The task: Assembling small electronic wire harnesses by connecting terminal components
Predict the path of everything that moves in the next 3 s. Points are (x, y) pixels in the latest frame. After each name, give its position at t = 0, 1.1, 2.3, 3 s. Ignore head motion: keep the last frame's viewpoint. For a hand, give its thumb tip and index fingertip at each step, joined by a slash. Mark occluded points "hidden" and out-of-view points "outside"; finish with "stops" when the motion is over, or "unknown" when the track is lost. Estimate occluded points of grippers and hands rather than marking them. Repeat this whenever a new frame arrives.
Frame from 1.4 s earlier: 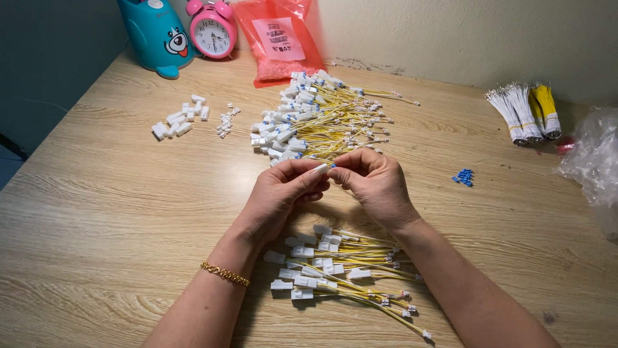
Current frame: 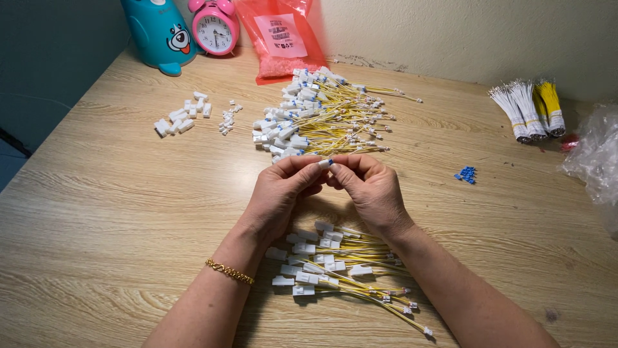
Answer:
yellow wire harness with white connector and blue clip: (329, 163) (328, 165) (298, 142) hidden
yellow wire harness with plain white connector: (337, 229) (337, 229) (343, 231) (344, 184)
left hand: (322, 164)/(323, 158) (315, 164)/(318, 160) (287, 143)/(282, 133) (325, 182)/(330, 170)
right hand: (328, 164)/(329, 160) (331, 168)/(328, 163) (350, 236)/(361, 236) (357, 187)/(362, 200)

